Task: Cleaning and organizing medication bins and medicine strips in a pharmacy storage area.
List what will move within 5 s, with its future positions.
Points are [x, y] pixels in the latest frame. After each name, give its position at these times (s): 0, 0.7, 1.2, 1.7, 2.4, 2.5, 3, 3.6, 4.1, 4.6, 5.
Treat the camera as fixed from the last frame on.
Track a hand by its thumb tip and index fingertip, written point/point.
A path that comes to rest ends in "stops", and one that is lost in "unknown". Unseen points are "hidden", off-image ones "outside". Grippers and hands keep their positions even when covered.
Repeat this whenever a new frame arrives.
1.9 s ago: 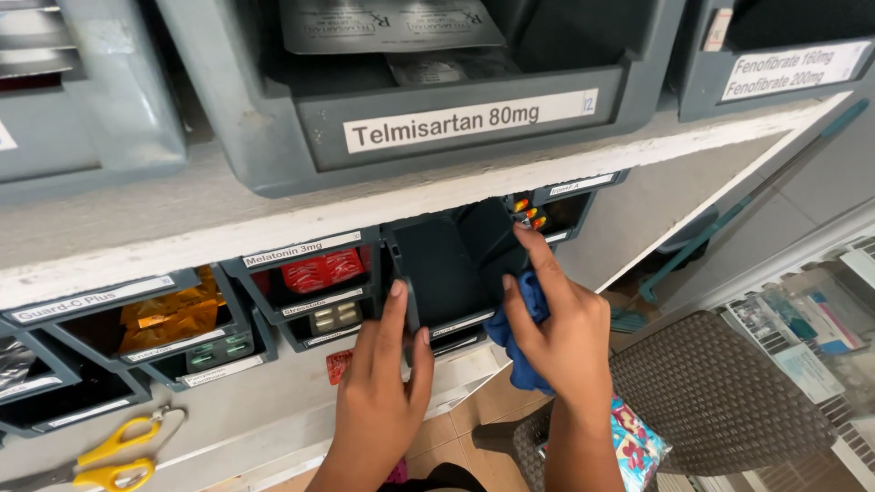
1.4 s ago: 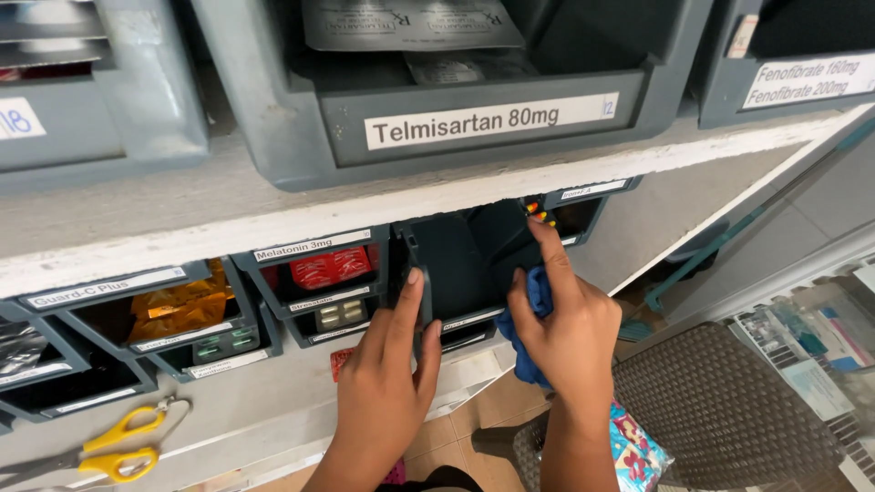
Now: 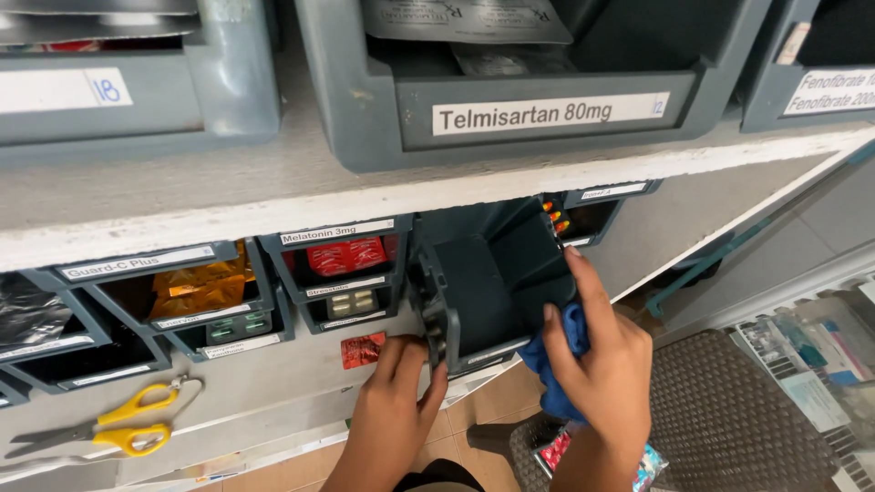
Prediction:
blue cloth: [561, 358] [562, 353] [548, 317] [542, 295] [527, 278] [525, 277] [513, 276] [481, 321] [483, 340] [496, 328] [438, 353]
grey plastic bin with white label: [492, 287] [492, 286] [491, 265] [489, 254] [475, 247] [473, 246] [463, 244] [480, 234] [471, 239] stops
left hand: [438, 372]/[426, 355] [441, 372]/[426, 362] [438, 336]/[423, 330] [436, 322]/[423, 305] [427, 302]/[398, 312] [427, 299]/[399, 316] [422, 294]/[395, 305] [430, 309]/[416, 295] [430, 315]/[415, 283] [425, 349]/[415, 329] [388, 391]/[387, 358]
right hand: [554, 312]/[577, 249] [552, 296]/[570, 236] [547, 261]/[562, 205] [539, 243]/[562, 197] [528, 232]/[547, 204] [525, 232]/[547, 205] [517, 223]/[530, 202] [477, 291]/[481, 236] [481, 281]/[463, 242] [477, 300]/[481, 248] [415, 373]/[424, 335]

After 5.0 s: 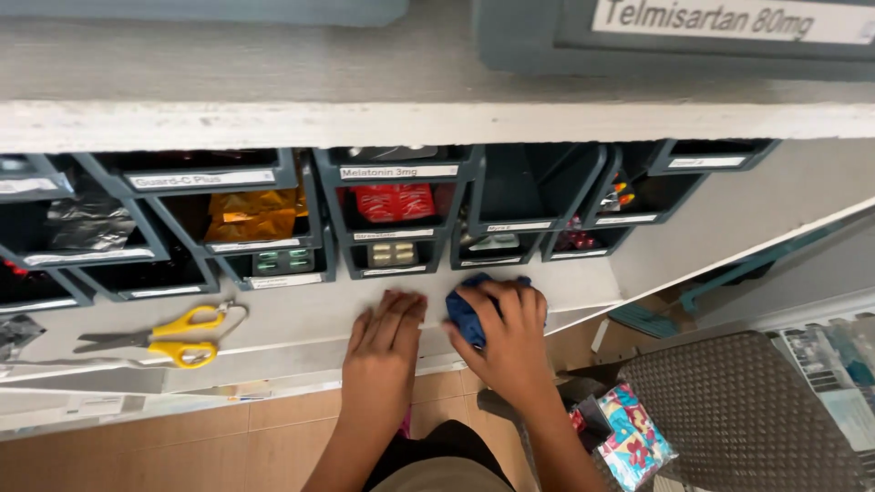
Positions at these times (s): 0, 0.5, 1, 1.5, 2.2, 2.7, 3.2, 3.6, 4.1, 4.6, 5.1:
blue cloth: [472, 309] [482, 358] [497, 354] [478, 371] [489, 348] [499, 373] [534, 372] [580, 349] [548, 347] [552, 311] [654, 347]
small orange-red blister strip: [401, 297] [422, 301] [446, 306] [472, 311] hidden hidden [493, 313] [514, 285] [542, 249] [534, 133] [513, 185]
left hand: [418, 337]/[421, 306] [466, 364]/[477, 352] [478, 355]/[486, 339] [463, 340]/[469, 317] [460, 351]/[477, 322] [473, 372]/[487, 350] [480, 329]/[492, 297] [515, 390]/[545, 365] [520, 280]/[543, 256] [540, 209]/[544, 160] [654, 353]/[680, 288]
right hand: [446, 325]/[461, 289] [464, 367]/[463, 347] [479, 359]/[484, 342] [456, 373]/[477, 344] [468, 355]/[474, 332] [468, 377]/[476, 370] [531, 371]/[538, 356] [589, 331]/[612, 300] [528, 319]/[553, 268] [542, 273]/[561, 211] [656, 345]/[689, 314]

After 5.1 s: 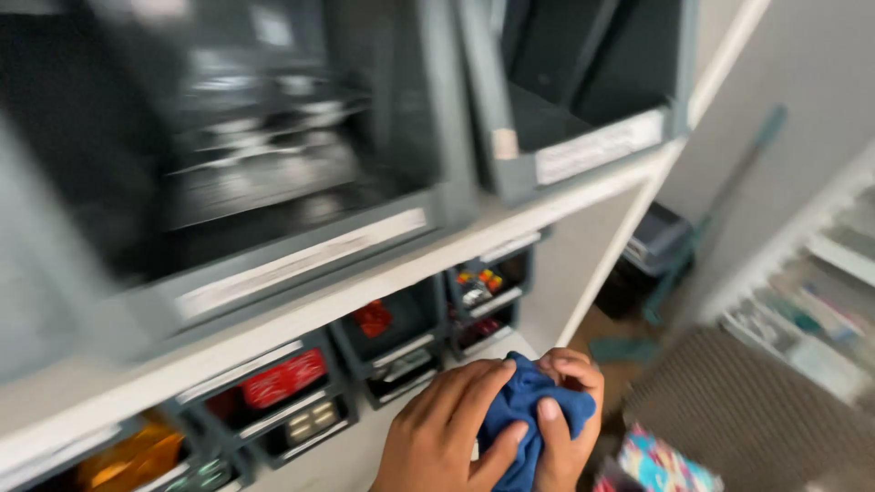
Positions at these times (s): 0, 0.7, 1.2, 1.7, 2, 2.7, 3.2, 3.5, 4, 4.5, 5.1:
blue cloth: [530, 417] outside outside outside outside [694, 478] outside outside outside outside outside
dark grey plastic bin: [598, 476] [598, 476] outside outside outside [615, 426] [598, 462] outside outside outside outside
stack of red blister strips: [590, 479] [590, 479] outside outside outside [620, 424] [580, 462] outside outside outside outside
left hand: [521, 429]/[507, 367] outside/[646, 488] outside outside outside [591, 448]/[577, 450] outside/[556, 478] outside outside outside outside
right hand: [542, 407]/[557, 363] outside outside outside outside [686, 489]/[691, 454] outside outside outside outside outside

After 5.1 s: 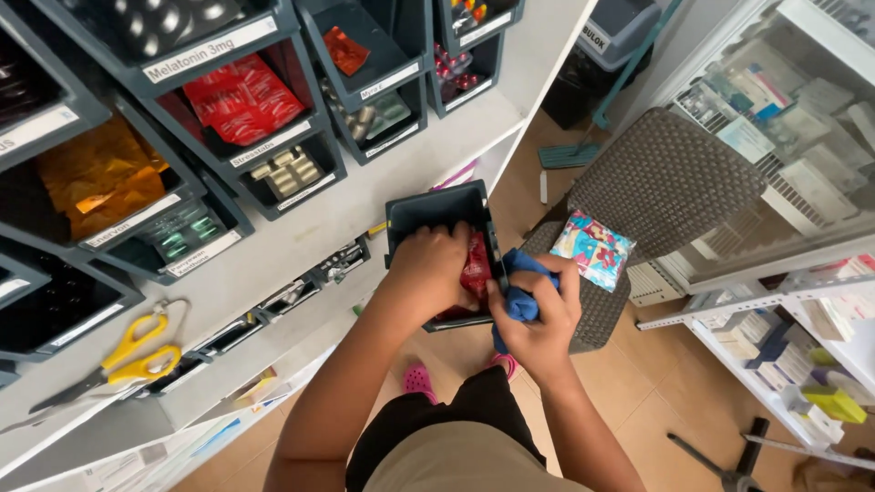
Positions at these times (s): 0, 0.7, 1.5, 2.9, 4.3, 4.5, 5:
blue cloth: [524, 287] [534, 299] [534, 300] [531, 303] [528, 301] [532, 299] [537, 301]
dark grey plastic bin: [444, 250] [459, 260] [461, 260] [465, 258] stops
stack of red blister strips: [474, 267] [489, 285] [493, 298] [338, 175] [338, 201] stops
left hand: [466, 307]/[457, 235] [481, 323]/[472, 250] [481, 326]/[480, 286] [356, 235]/[360, 216] [343, 245]/[325, 204] [362, 238]/[326, 205] [361, 232]/[341, 194]
right hand: [491, 282]/[510, 285] [501, 290]/[522, 294] [503, 291]/[522, 296] [510, 283]/[531, 284] [505, 286]/[527, 285] [509, 284]/[531, 285] [513, 285]/[535, 287]

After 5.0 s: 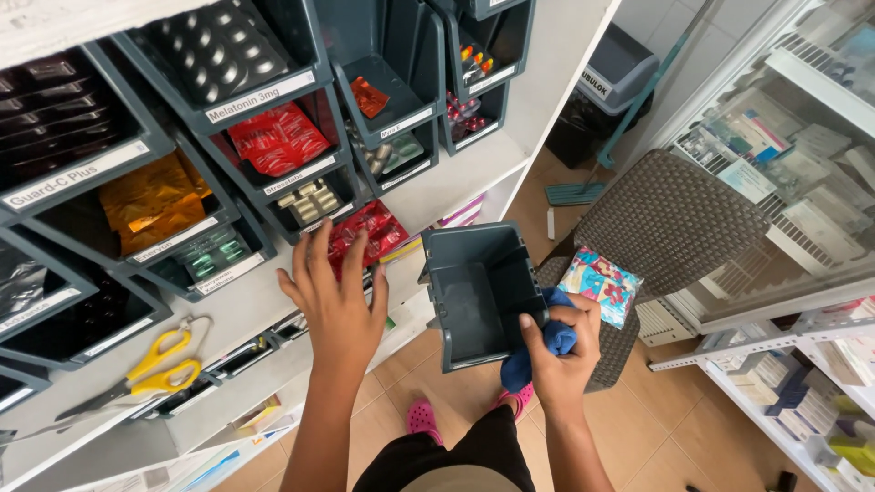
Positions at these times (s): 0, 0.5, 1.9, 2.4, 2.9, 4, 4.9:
blue cloth: [547, 338] [573, 335] [493, 353] [477, 348] [493, 357] [485, 334] [484, 339]
dark grey plastic bin: [481, 294] [478, 295] [521, 323] [512, 320] [519, 320] [507, 302] [519, 301]
left hand: [380, 267]/[364, 232] [440, 300]/[445, 257] [455, 325]/[470, 265] [440, 318]/[469, 263] [449, 315]/[472, 259] [441, 291]/[460, 242] [445, 275]/[477, 230]
right hand: [524, 322]/[545, 323] [529, 349]/[557, 345] [492, 331]/[489, 308] [453, 377]/[463, 315] [480, 348]/[483, 318] [475, 346]/[485, 305] [486, 342]/[474, 315]

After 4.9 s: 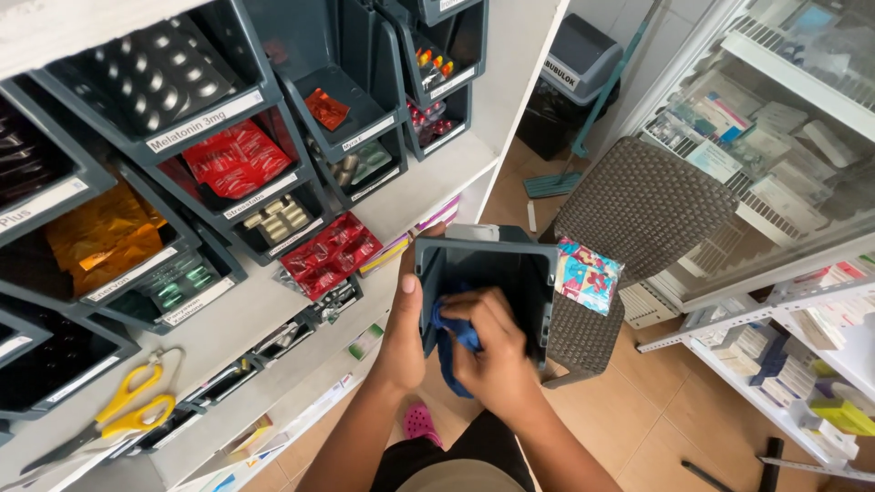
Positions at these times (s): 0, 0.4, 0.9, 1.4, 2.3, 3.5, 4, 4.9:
blue cloth: [458, 338] [462, 305] [470, 347] [462, 346] [470, 346] [472, 341] [470, 341] [477, 342]
dark grey plastic bin: [485, 298] [487, 282] [476, 276] [488, 287] [499, 290] [510, 287] [503, 289] [503, 283]
left hand: [407, 279]/[440, 229] [421, 275]/[435, 223] [404, 268]/[427, 225] [411, 274]/[441, 231] [424, 268]/[449, 229] [446, 269]/[458, 227] [437, 267]/[452, 226] [444, 258]/[456, 224]
right hand: [460, 340]/[445, 315] [461, 308]/[458, 292] [468, 342]/[464, 311] [461, 336]/[452, 309] [460, 351]/[457, 336] [469, 315]/[456, 311] [465, 310]/[454, 318] [459, 315]/[476, 298]

